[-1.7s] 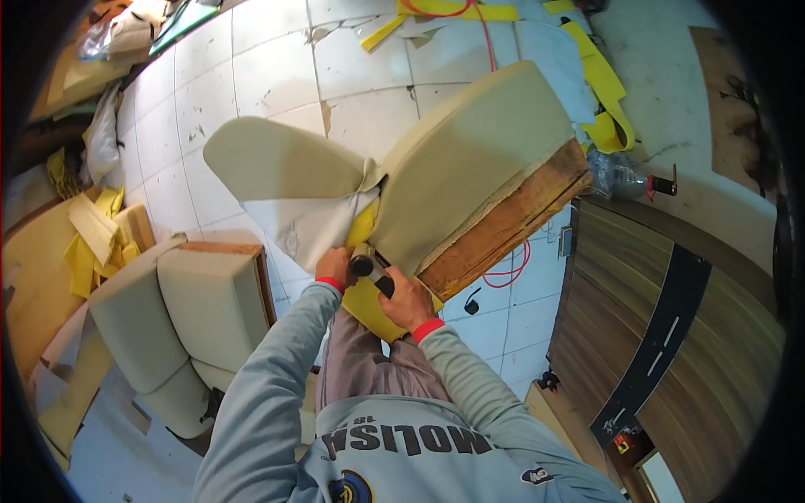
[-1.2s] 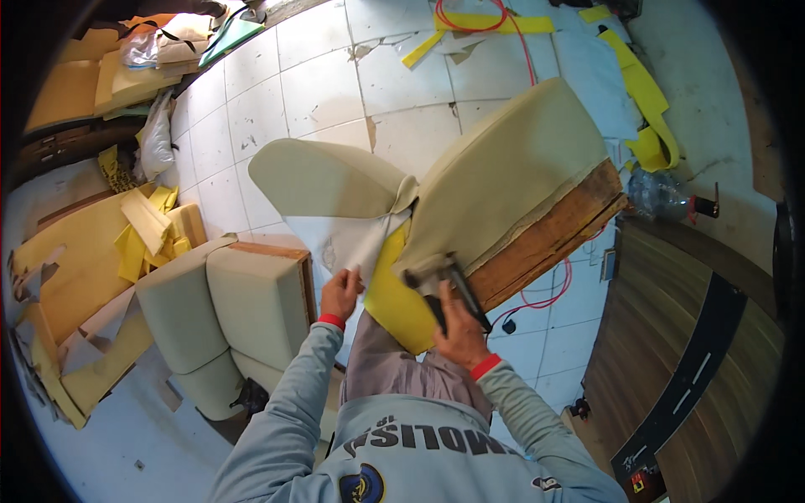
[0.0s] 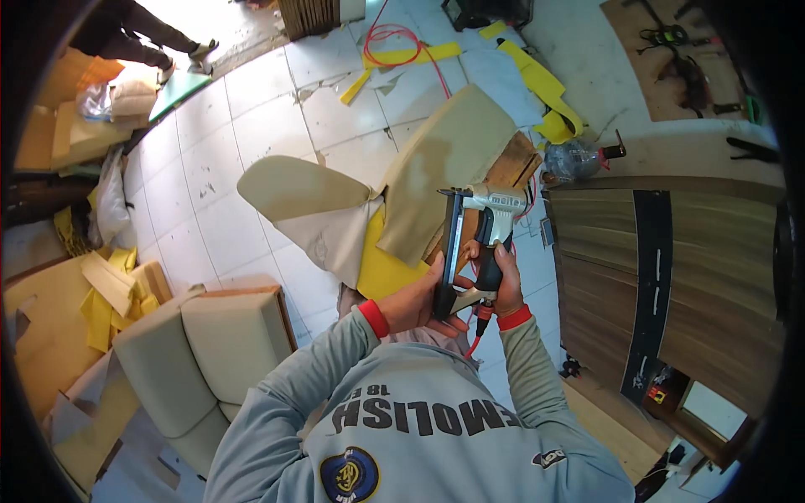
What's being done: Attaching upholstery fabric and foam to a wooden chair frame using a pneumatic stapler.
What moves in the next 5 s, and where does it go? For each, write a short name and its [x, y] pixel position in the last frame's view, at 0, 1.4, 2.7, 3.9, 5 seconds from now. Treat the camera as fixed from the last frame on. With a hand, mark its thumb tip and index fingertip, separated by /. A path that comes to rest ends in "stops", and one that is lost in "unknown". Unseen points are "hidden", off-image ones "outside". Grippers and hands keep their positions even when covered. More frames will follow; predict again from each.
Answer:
pneumatic stapler with red air hose: [475, 239] [555, 278] [485, 205] [440, 223] [456, 189]
left hand: [433, 253]/[470, 288] [524, 331]/[517, 336] [398, 237]/[414, 202] [389, 245]/[398, 262] [389, 244]/[392, 261]
right hand: [500, 244]/[477, 245] [567, 250]/[537, 273] [502, 208]/[489, 227] [452, 235]/[454, 230] [426, 243]/[432, 217]

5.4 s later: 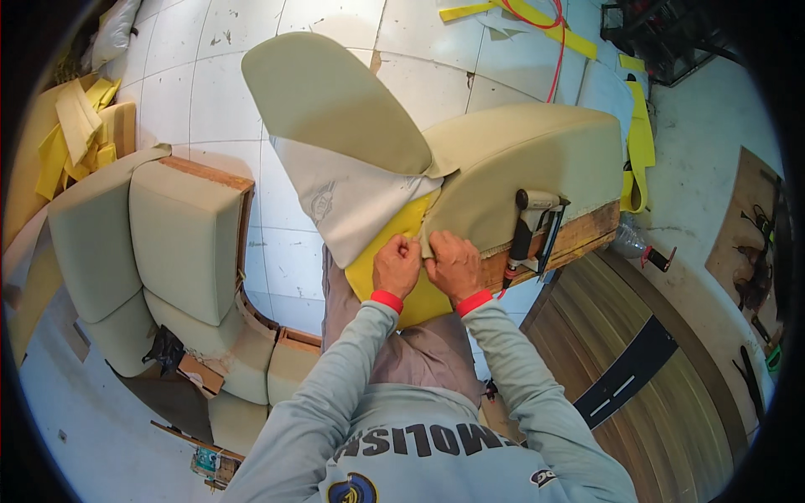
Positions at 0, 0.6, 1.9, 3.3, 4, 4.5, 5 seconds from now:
pneumatic stapler with red air hose: [535, 229] [535, 229] [538, 218] [437, 263] [507, 381] [551, 477] [604, 389]
beige upholstery fabric cover: [509, 170] [511, 180] [509, 176] [511, 179] [527, 181] [527, 181] [539, 180]
left hand: [417, 235]/[409, 250] [415, 238]/[400, 249] [408, 236]/[388, 250] [407, 240]/[388, 251] [441, 342]/[459, 412] [495, 472]/[478, 479] [469, 222]/[461, 208]
right hand: [429, 256]/[437, 247] [431, 283]/[440, 285] [512, 230]/[538, 225] [437, 275]/[437, 269] [531, 358]/[513, 321] [589, 406]/[590, 388] [604, 363]/[600, 352]

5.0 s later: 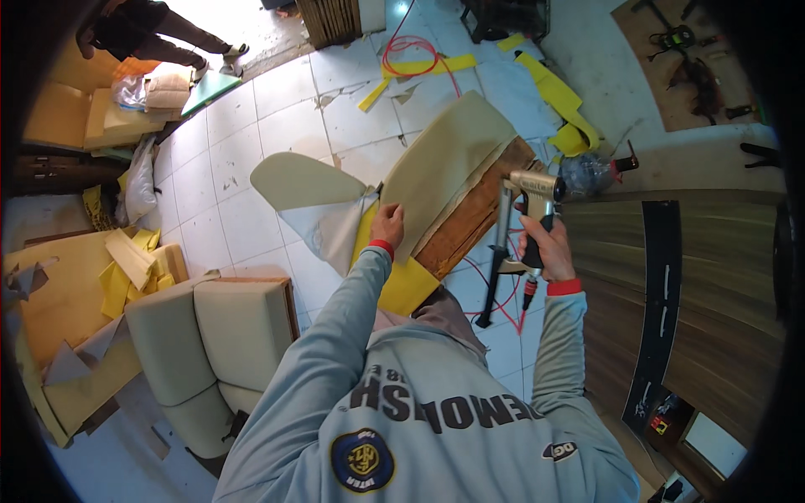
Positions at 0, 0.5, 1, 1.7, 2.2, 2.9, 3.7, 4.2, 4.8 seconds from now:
pneumatic stapler with red air hose: [522, 226] [540, 347] [529, 343] [520, 335] [496, 357] [421, 384] [379, 454] [486, 477] [510, 358]
left hand: [398, 207]/[396, 205] [378, 242]/[374, 237] [377, 230]/[375, 230] [354, 75]/[326, 52] [392, 278]/[389, 242] [292, 235]/[287, 232] [418, 371]/[427, 362] [465, 447]/[468, 441] [496, 365]/[494, 349]
right hand: [527, 220]/[524, 219] [543, 335]/[542, 338] [531, 335]/[529, 340] [520, 331]/[522, 334] [497, 351]/[498, 355] [405, 387]/[413, 388] [368, 451]/[379, 454] outside/[474, 496] outside

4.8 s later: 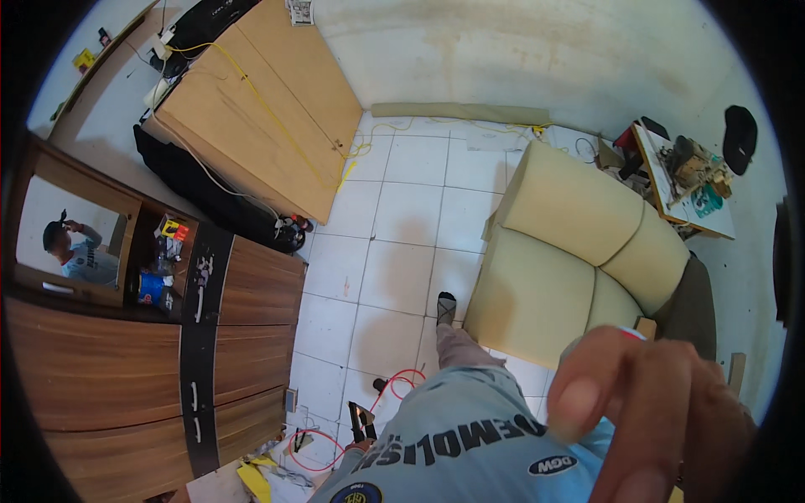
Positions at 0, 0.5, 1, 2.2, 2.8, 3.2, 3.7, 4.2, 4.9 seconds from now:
pneumatic stapler with red air hose: [361, 424] [371, 335] [374, 217] hidden [526, 89] [535, 98] [548, 111] [569, 114] [607, 80]
small teal bucket of staples: [707, 199] [707, 199] [707, 199] [707, 199] [707, 199] [707, 199] [713, 208] [707, 212] [649, 80]
left hand: [376, 428]/[373, 444] [381, 352]/[373, 366] [373, 229]/[361, 240] [471, 104]/[465, 106] [525, 94]/[514, 97] [529, 122]/[518, 124] [545, 114]/[536, 113] [561, 111]/[552, 107] [617, 79]/[607, 93]
right hand: [707, 432]/[638, 349] [623, 43]/[553, 10] [527, 138]/[530, 155] [661, 2]/[663, 12] [720, 245]/[719, 249] [711, 250]/[709, 255] [707, 259]/[704, 264] [692, 270]/[680, 272] [652, 101]/[648, 104]

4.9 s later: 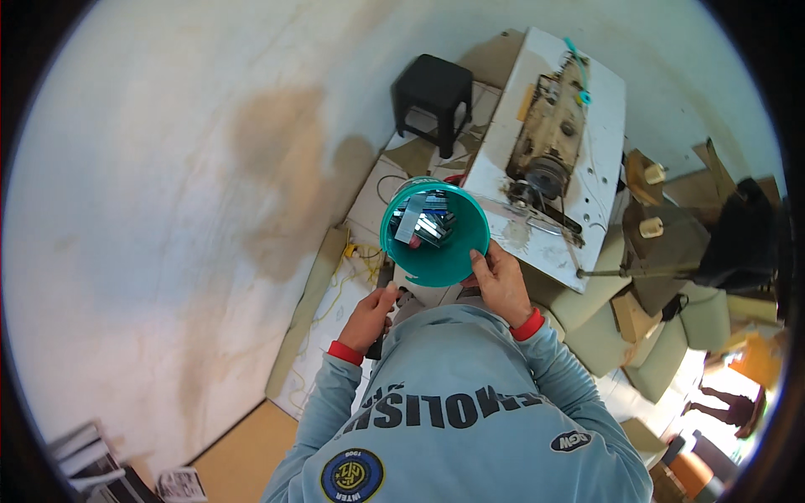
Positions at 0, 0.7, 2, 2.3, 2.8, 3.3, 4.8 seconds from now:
pneumatic stapler with red air hose: [381, 296] [400, 308] [410, 269] [405, 264] stops
small teal bucket of staples: [435, 233] [421, 247] [453, 280] [447, 277] stops
silver strip of staples: hidden hidden [436, 272] [459, 279] [467, 274] [454, 273] [470, 272]
left hand: [390, 283]/[401, 300] [413, 274]/[421, 295] [421, 310]/[421, 301] [418, 305]/[416, 303] stops
right hand: [474, 252]/[467, 250] [458, 266]/[464, 260] [438, 274]/[437, 265] [491, 254]/[477, 246] [502, 255]/[489, 245] [474, 277]/[470, 263] [504, 257]/[495, 245]

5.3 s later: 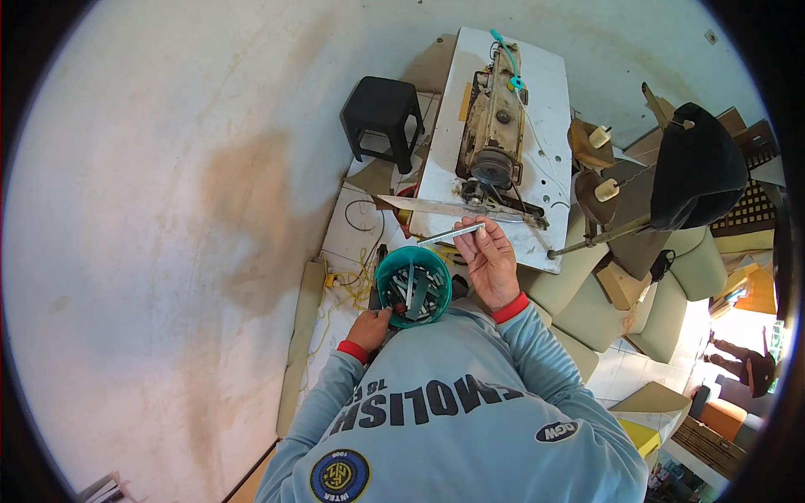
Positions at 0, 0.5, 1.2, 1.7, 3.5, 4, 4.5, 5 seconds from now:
pneumatic stapler with red air hose: [377, 279] [377, 280] [378, 277] [381, 282] [389, 315] [343, 347] [292, 414] [282, 484]
small teal bucket of staples: [413, 285] [412, 285] [413, 285] [412, 288] [545, 141] [545, 141] hidden hidden
silver strip of staples: [450, 234] [449, 234] [448, 235] [452, 254] hidden [353, 292] hidden hidden
left hand: [393, 313]/[387, 319] [391, 312]/[389, 319] [391, 310]/[389, 321] [391, 311]/[390, 323] [400, 341]/[398, 354] [361, 382]/[357, 385] [328, 433]/[333, 438] outside
right hand: [483, 231]/[477, 220] [483, 230]/[476, 219] [482, 229]/[474, 217] [455, 259]/[457, 250] [610, 232]/[614, 233] [353, 285]/[354, 270] [268, 353]/[270, 342] [254, 458]/[275, 466]

